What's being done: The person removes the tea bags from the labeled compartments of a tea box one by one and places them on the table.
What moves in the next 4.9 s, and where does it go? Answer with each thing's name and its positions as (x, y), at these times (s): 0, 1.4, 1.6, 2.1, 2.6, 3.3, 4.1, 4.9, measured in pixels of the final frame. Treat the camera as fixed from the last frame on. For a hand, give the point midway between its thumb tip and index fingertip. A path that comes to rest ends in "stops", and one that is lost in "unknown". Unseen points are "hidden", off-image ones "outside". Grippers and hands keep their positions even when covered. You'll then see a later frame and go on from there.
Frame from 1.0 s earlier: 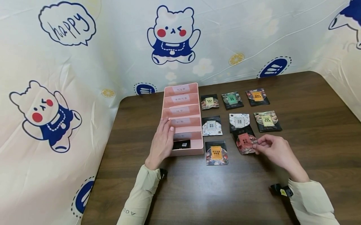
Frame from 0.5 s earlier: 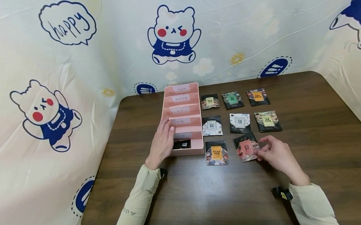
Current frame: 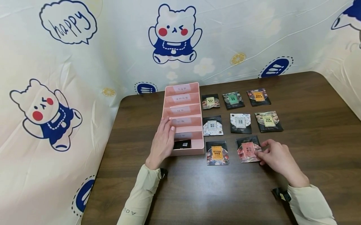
dark red and black tea bag: (182, 144) (182, 144) (182, 144) (182, 144) (182, 144) (178, 144) (182, 136) (188, 133)
right hand: (254, 151) (228, 141) (208, 142) (187, 142) (185, 144) (176, 143) (185, 138) (190, 135)

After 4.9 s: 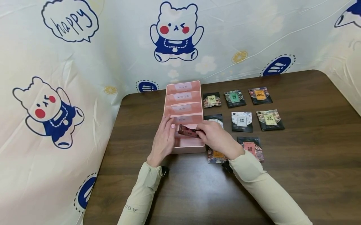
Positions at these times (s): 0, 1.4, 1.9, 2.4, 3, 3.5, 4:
dark red and black tea bag: (190, 131) (224, 120) (246, 121) (274, 127) (285, 140) (284, 147) hidden
right hand: (191, 133) (232, 126) (255, 127) (281, 135) (293, 147) (291, 155) unknown

